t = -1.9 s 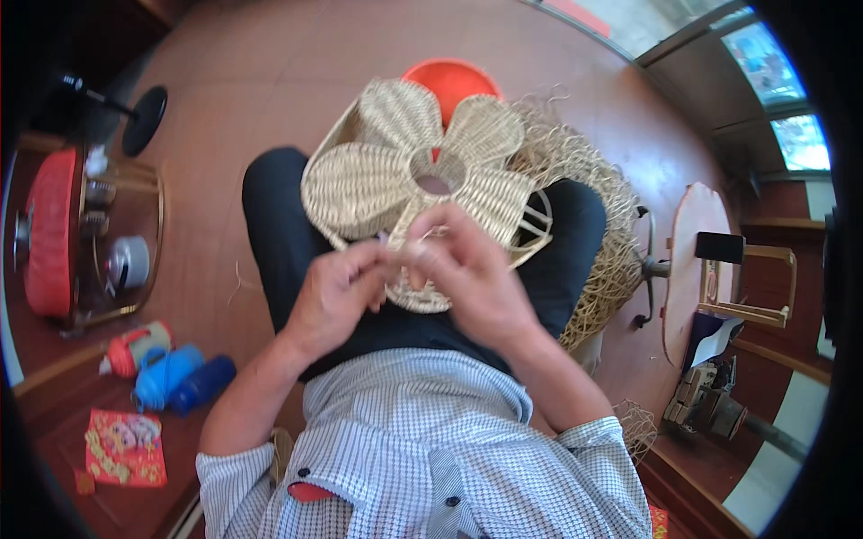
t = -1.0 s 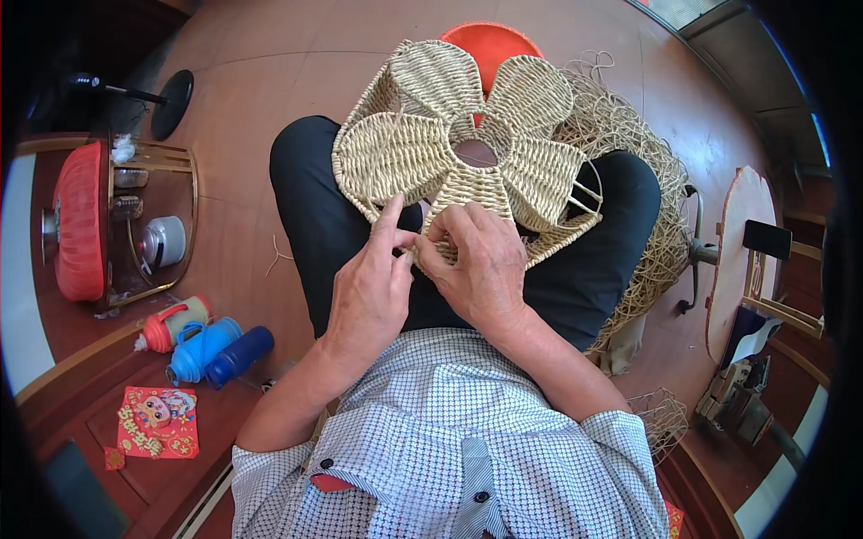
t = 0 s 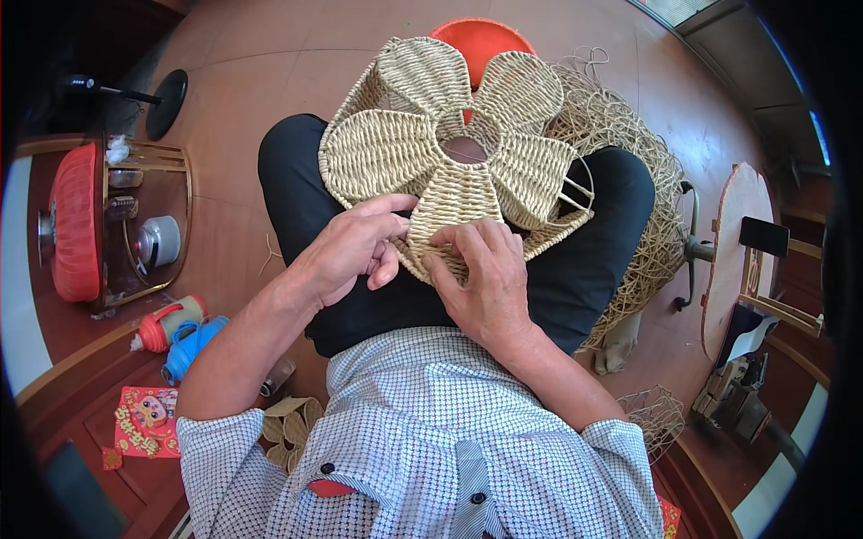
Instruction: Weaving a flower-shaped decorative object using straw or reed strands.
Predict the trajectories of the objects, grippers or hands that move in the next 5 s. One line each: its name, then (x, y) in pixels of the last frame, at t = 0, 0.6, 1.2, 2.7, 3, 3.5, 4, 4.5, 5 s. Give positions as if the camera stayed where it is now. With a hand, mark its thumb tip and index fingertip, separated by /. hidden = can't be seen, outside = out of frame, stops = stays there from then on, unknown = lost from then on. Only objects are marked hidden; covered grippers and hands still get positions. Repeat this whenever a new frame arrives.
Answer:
straw weaving strand: (417, 247) (404, 229) (461, 240) (468, 245) (474, 245) (471, 245) (463, 242) stops
left hand: (404, 221)/(411, 206) (381, 226)/(403, 192) (411, 249)/(425, 254) (426, 246)/(432, 236) (428, 253)/(438, 247) (437, 242)/(442, 236) (427, 251)/(440, 239) (438, 255)/(453, 247) (422, 254)/(447, 244)
right hand: (434, 259)/(443, 244) (436, 255)/(430, 239) (511, 216)/(503, 211) (499, 259)/(485, 227) (501, 262)/(479, 240) (490, 255)/(465, 235) (476, 247)/(463, 237) stops

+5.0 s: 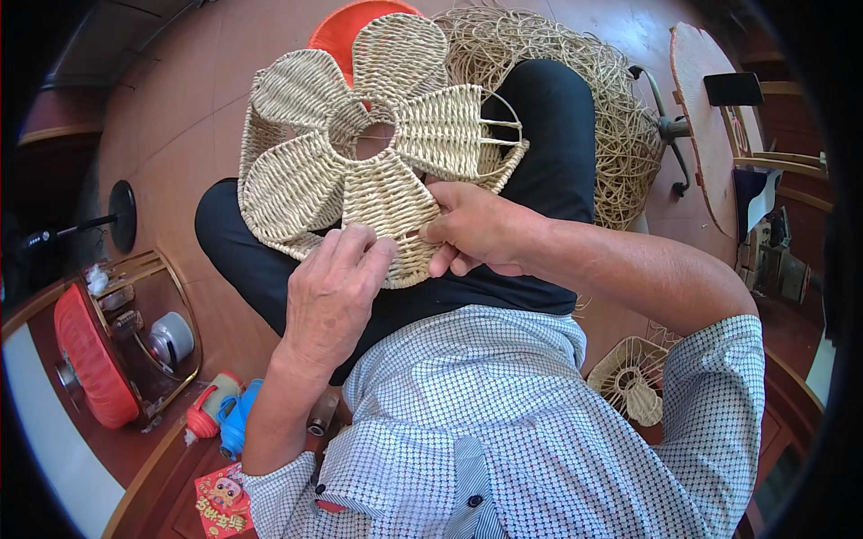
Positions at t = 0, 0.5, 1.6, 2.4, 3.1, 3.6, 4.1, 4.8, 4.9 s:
straw weaving strand: (407, 236) (407, 234) (415, 232) (434, 208) (453, 185) (453, 225) (453, 222) (458, 214) (455, 214)
left hand: (370, 264)/(388, 243) (380, 248)/(381, 235) (390, 247)/(392, 228) (430, 219)/(415, 213) (334, 238)/(332, 232) (328, 235)/(327, 228) (426, 233)/(422, 229) (439, 230)/(426, 233) (441, 229)/(427, 230)
right hand: (429, 230)/(410, 218) (431, 228)/(409, 216) (444, 228)/(414, 201) (419, 244)/(406, 206) (445, 197)/(485, 224) (470, 186)/(477, 229) (487, 177)/(473, 215) (487, 226)/(475, 200) (482, 229)/(468, 202)

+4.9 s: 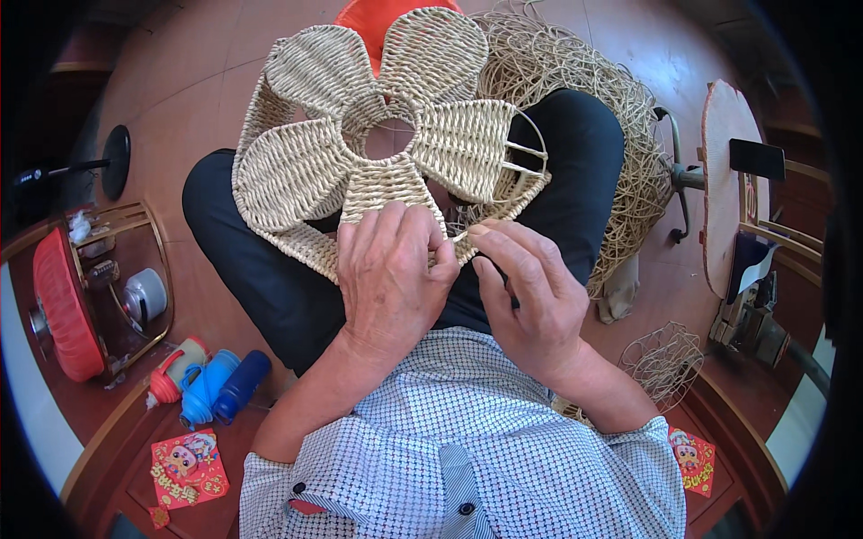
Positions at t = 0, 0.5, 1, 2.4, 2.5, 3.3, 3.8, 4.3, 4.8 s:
straw weaving strand: (460, 236) (452, 237) (424, 252) (431, 250) (432, 250) (437, 245) (437, 242) (437, 237) (400, 252)
left hand: (441, 245)/(427, 245) (437, 246)/(422, 243) (385, 263)/(377, 263) (399, 259)/(402, 250) (402, 260)/(406, 251) (416, 256)/(414, 244) (426, 249)/(433, 236) (421, 226)/(422, 197) (393, 239)/(390, 201)
right hand: (486, 257)/(479, 229) (470, 255)/(467, 215) (461, 247)/(458, 213) (451, 248)/(447, 213) (450, 247)/(445, 211) (447, 251)/(429, 206) (450, 252)/(431, 204) (457, 255)/(453, 209) (412, 259)/(402, 237)

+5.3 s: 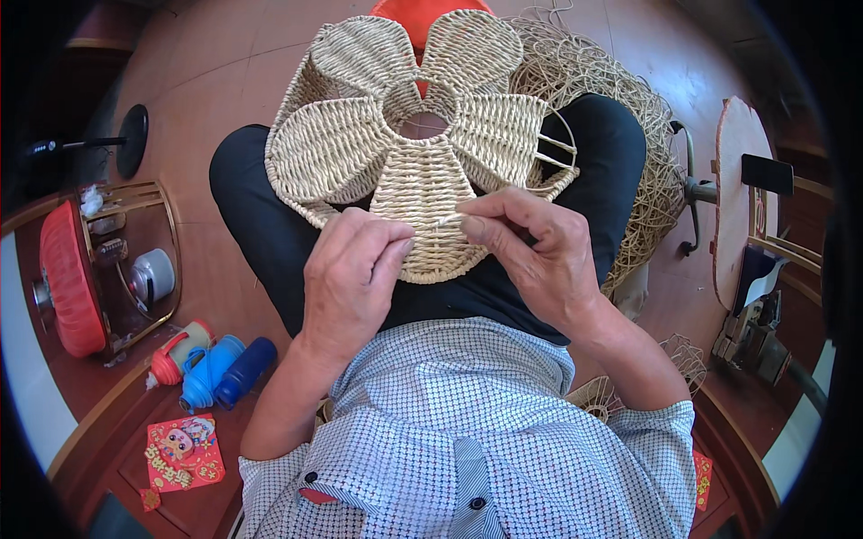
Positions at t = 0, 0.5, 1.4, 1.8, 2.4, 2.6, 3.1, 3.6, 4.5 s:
straw weaving strand: (437, 224) (431, 240) (397, 235) (395, 233) (401, 235) (403, 236) (398, 237) (393, 239) (387, 240)
left hand: (401, 242)/(402, 230) (404, 261)/(412, 246) (356, 228)/(359, 199) (360, 221)/(363, 187) (386, 237)/(407, 206) (387, 243)/(408, 208) (379, 240)/(403, 198) (368, 249)/(392, 193) (370, 255)/(387, 190)
right hand: (469, 226)/(467, 214) (458, 245)/(468, 239) (447, 250)/(452, 243) (451, 257)/(443, 243) (434, 244)/(427, 231) (435, 246)/(427, 232) (436, 253)/(424, 241) (428, 248)/(426, 234) (413, 243)/(418, 232)

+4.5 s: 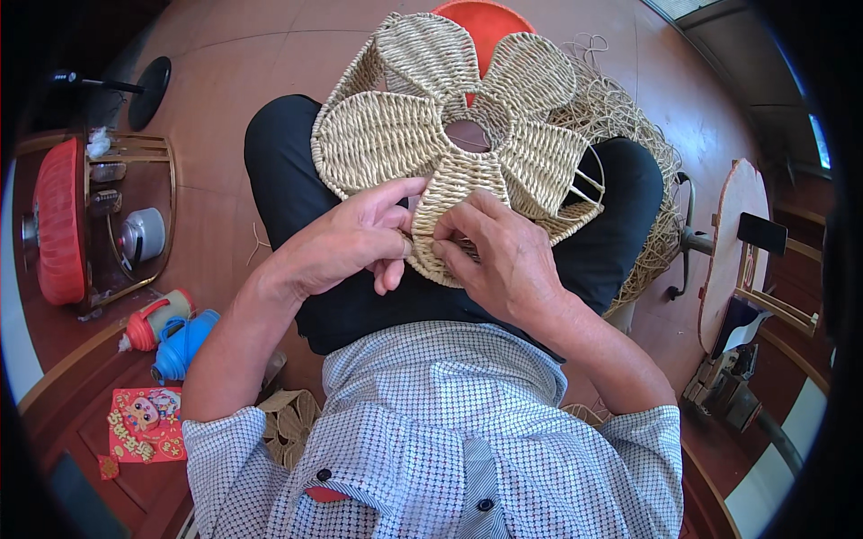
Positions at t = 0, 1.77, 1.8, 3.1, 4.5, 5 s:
straw weaving strand: (419, 239) (461, 231) (461, 231) (457, 235) (512, 239) (512, 239)
left hand: (405, 250)/(424, 190) (407, 236)/(416, 219) (406, 235)/(414, 219) (394, 236)/(393, 226) (458, 241)/(461, 230) (461, 243)/(461, 234)
right hand: (445, 246)/(451, 236) (509, 252)/(517, 234) (510, 252)/(518, 235) (507, 246)/(512, 231) (516, 250)/(508, 211) (516, 252)/(506, 208)

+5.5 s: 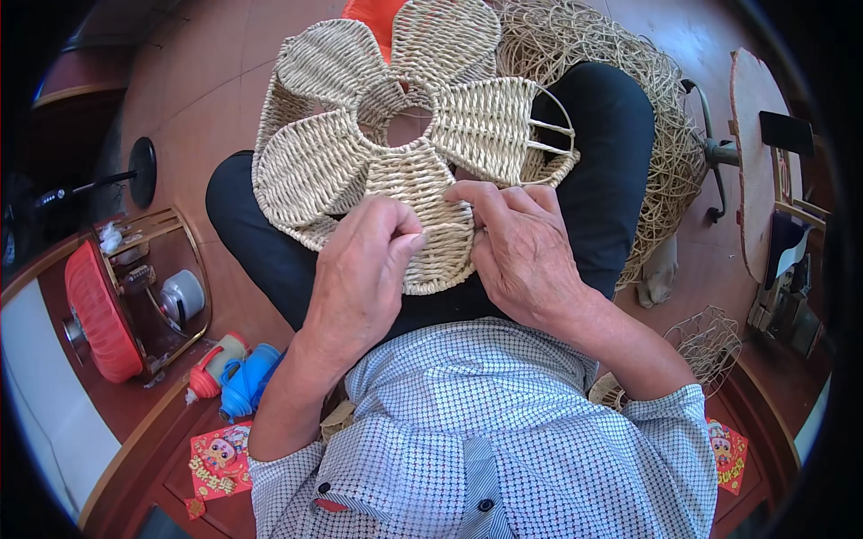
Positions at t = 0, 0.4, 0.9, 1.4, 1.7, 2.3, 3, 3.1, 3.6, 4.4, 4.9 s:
left hand: (413, 241)/(405, 232) (430, 242)/(438, 228) (426, 247)/(442, 231) (425, 247)/(448, 230) (425, 249)/(448, 232) (437, 254)/(451, 233) (380, 235)/(389, 219) (390, 241)/(399, 229) (418, 250)/(426, 238) (429, 251)/(439, 236) (432, 250)/(440, 237)
right hand: (490, 239)/(457, 194) (487, 235)/(458, 188) (489, 231)/(457, 189) (492, 235)/(459, 190) (492, 233)/(459, 188) (491, 234)/(455, 180) (502, 229)/(457, 145) (502, 227)/(456, 139) (503, 222)/(448, 133) stops

